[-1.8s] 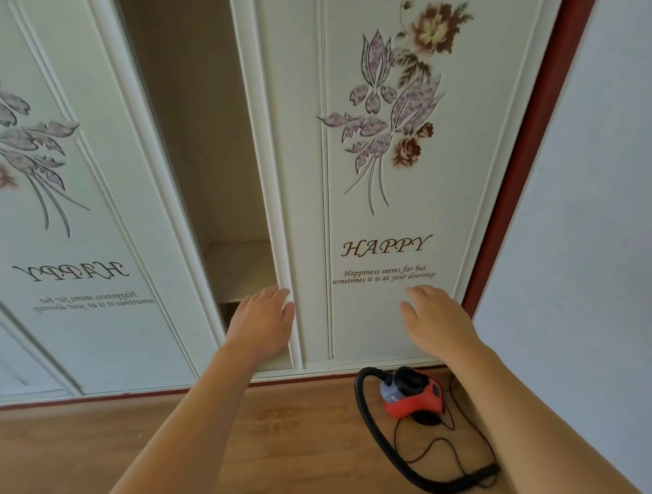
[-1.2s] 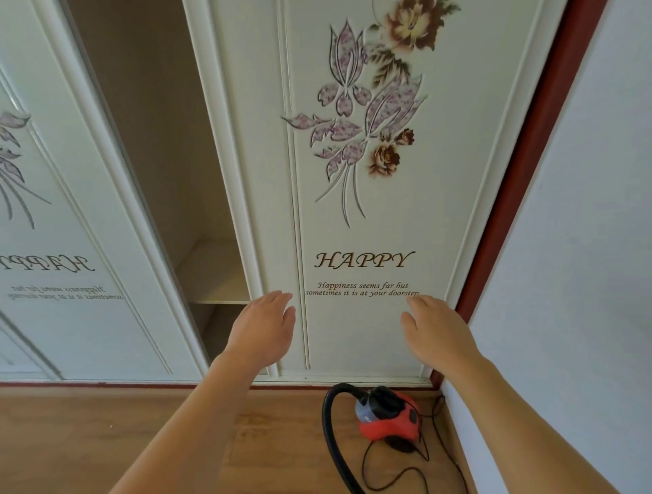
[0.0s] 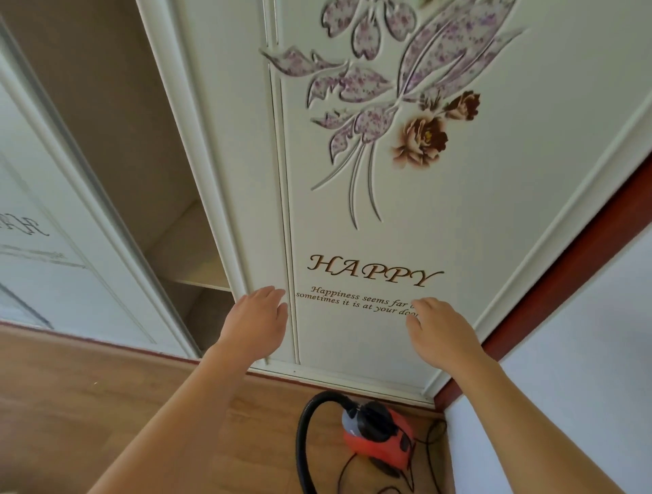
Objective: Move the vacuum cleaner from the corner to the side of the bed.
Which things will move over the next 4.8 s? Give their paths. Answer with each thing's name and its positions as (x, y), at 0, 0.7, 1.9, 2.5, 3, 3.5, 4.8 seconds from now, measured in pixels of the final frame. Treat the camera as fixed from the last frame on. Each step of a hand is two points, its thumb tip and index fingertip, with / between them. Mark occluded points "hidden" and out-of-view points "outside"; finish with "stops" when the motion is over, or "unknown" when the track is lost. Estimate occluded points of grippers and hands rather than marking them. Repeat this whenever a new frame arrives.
red and black vacuum cleaner with hose: (378, 433) (378, 433) (378, 433) (374, 434) (374, 433) (370, 440) (345, 434)
black power plug with cord: hidden hidden (363, 409) (363, 409) (362, 408) (357, 411) (333, 398)
left hand: (282, 300)/(283, 287) (320, 344)/(315, 334) (314, 425)/(308, 411) (307, 432)/(294, 415) (307, 432)/(297, 418) (306, 431)/(296, 417) (301, 443)/(276, 415)
right hand: (412, 312)/(412, 298) (411, 338)/(411, 337) (374, 413)/(375, 407) (371, 411)/(375, 416) (370, 410)/(374, 418) (365, 415)/(366, 425) (342, 404)/(342, 416)

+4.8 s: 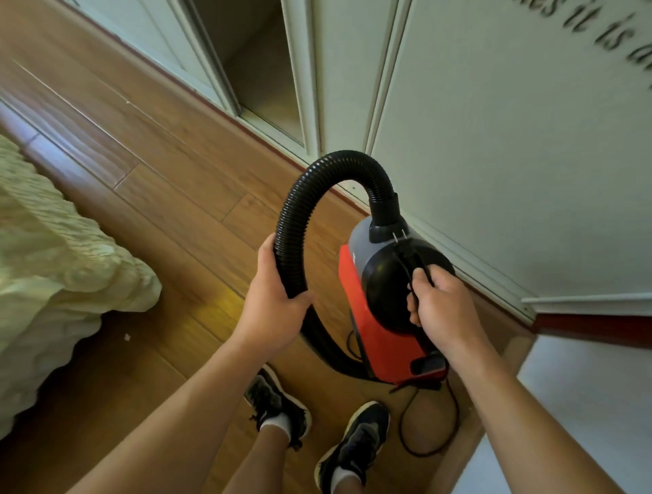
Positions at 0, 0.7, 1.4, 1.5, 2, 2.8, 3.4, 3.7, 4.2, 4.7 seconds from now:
red and black vacuum cleaner with hose: (392, 306) (200, 182) hidden hidden hidden hidden hidden hidden hidden hidden
black power plug with cord: (405, 251) outside hidden hidden hidden hidden hidden hidden hidden hidden
left hand: (309, 293)/(281, 227) (44, 138)/outside unknown
right hand: (415, 269)/(405, 288) (232, 57)/(222, 115) unknown

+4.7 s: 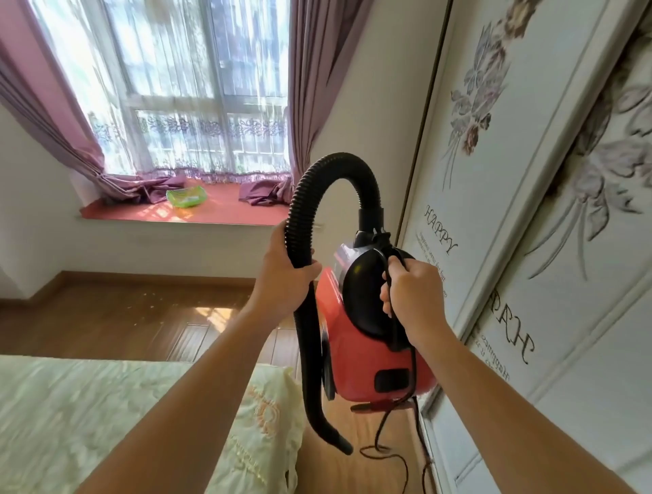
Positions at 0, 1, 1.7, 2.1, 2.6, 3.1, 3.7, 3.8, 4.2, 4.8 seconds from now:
red and black vacuum cleaner with hose: (371, 326) (354, 200) (293, 173) (255, 170) (206, 160) (135, 173) (56, 176) (43, 178) outside outside
black power plug with cord: (383, 244) (350, 156) (285, 141) (240, 140) (180, 135) (103, 147) (20, 148) (7, 151) outside outside
left hand: (316, 266)/(303, 226) (317, 181)/(308, 160) (258, 156)/(244, 139) (218, 153)/(201, 137) (163, 150)/(142, 135) (85, 163)/(55, 153) outside outside outside outside
right hand: (393, 259)/(382, 279) (354, 166)/(352, 176) (291, 148)/(290, 155) (246, 147)/(247, 152) (187, 141)/(193, 148) (114, 153)/(119, 159) (35, 154)/(40, 161) (21, 156)/(26, 163) outside outside

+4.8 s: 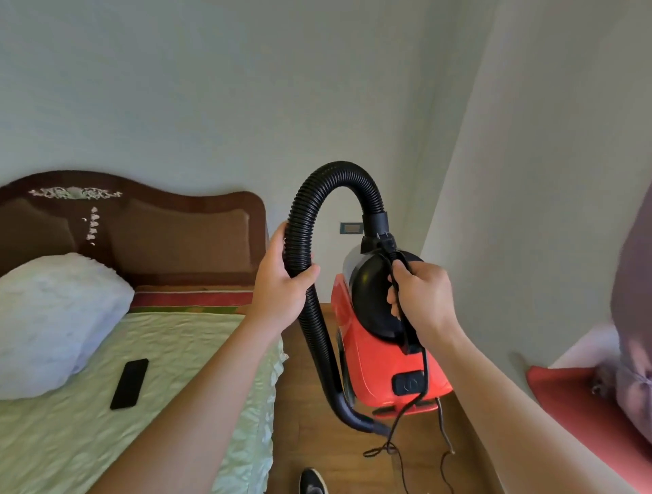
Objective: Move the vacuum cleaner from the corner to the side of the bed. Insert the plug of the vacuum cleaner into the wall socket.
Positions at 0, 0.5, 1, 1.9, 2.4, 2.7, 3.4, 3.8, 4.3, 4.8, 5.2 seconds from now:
red and black vacuum cleaner with hose: (383, 331) (357, 246) (347, 216) (308, 219) (295, 234) (304, 237) (312, 275) (310, 312) (302, 347) (300, 357) (297, 363)
black power plug with cord: (388, 245) (360, 183) (344, 162) (282, 184) (257, 215) (266, 229) (284, 290) (293, 335) (295, 367) (298, 378) (294, 381)
left hand: (316, 264)/(302, 221) (314, 193)/(304, 166) (310, 169)/(301, 147) (262, 196)/(249, 183) (253, 225)/(246, 205) (276, 243)/(267, 236) (303, 309)/(297, 311) (313, 353)/(308, 361) (317, 385)/(311, 394) (321, 396)/(319, 403) (317, 398)/(314, 406)
right hand: (399, 264)/(390, 285) (368, 194)/(362, 206) (350, 170)/(349, 179) (289, 186)/(298, 193) (265, 213)/(278, 219) (272, 226)/(286, 228) (288, 283)/(298, 277) (295, 327)/(302, 317) (296, 359)/(302, 350) (299, 372)/(304, 363) (294, 375)/(299, 367)

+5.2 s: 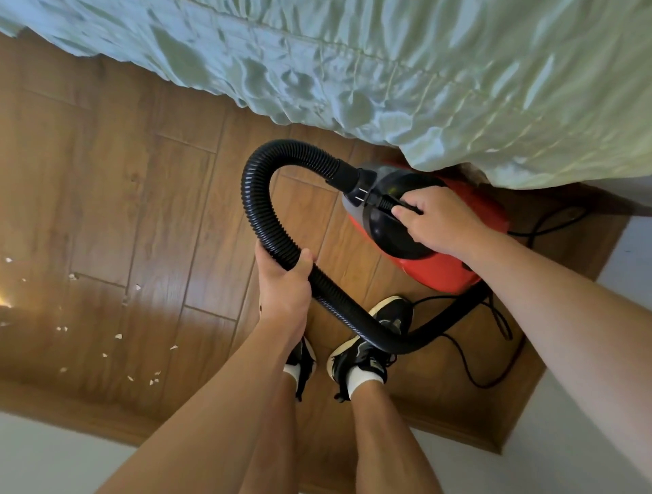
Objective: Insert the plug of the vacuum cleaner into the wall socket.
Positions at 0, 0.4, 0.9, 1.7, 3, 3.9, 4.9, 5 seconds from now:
red and black vacuum cleaner with hose: (424, 226) (421, 217) (416, 212) (414, 214) (413, 203) stops
black power plug with cord: (379, 201) (382, 198) (382, 195) (387, 190) (395, 154) outside outside outside
left hand: (307, 253)/(291, 236) (321, 256)/(301, 240) (324, 265)/(308, 251) (334, 276)/(320, 262) (302, 285)/(254, 238) (537, 315)/(549, 263) (641, 336)/outside (632, 331)/outside
right hand: (394, 206)/(412, 227) (397, 204)/(415, 220) (398, 201)/(415, 217) (402, 195)/(386, 180) (421, 171)/(409, 153) (632, 41)/outside outside outside

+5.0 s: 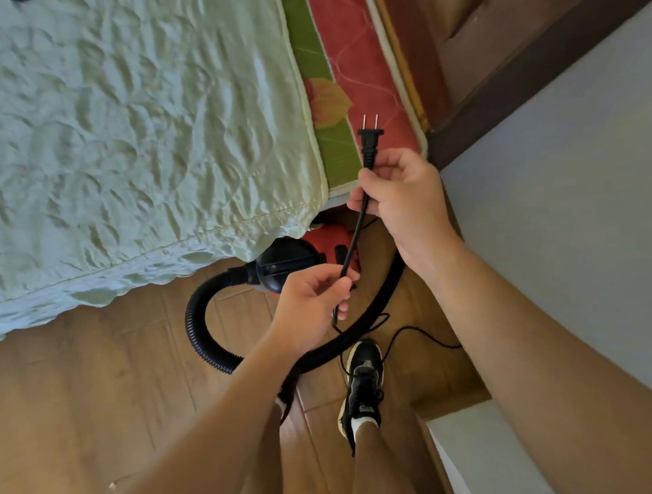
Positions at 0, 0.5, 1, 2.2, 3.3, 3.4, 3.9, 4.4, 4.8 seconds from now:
black power plug with cord: (370, 141) (472, 135) outside outside outside outside outside outside outside
left hand: (343, 282)/(356, 280) (374, 271)/(390, 269) (483, 324)/(503, 326) (624, 465)/(650, 473) outside outside outside outside outside
right hand: (362, 174)/(367, 165) (447, 165)/(450, 148) (649, 231)/(635, 224) outside outside outside outside outside outside

